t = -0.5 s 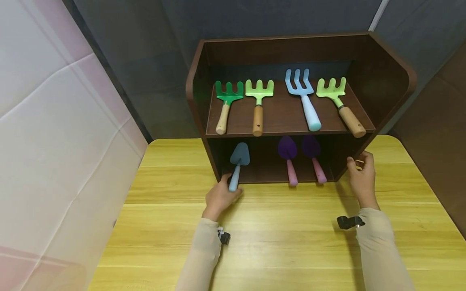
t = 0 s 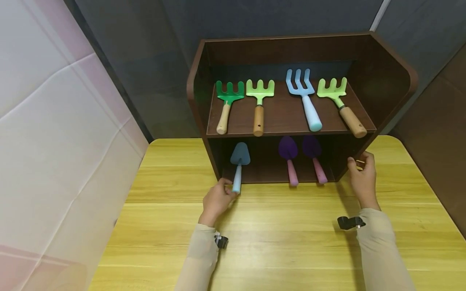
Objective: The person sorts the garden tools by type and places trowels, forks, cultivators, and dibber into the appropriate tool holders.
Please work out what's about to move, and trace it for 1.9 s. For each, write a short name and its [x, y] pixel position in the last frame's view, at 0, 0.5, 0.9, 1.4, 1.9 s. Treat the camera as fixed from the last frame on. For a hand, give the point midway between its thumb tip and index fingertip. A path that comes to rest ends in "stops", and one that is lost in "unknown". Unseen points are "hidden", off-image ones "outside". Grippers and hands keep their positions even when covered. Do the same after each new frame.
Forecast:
left hand: [225, 188] [226, 186] [228, 182] stops

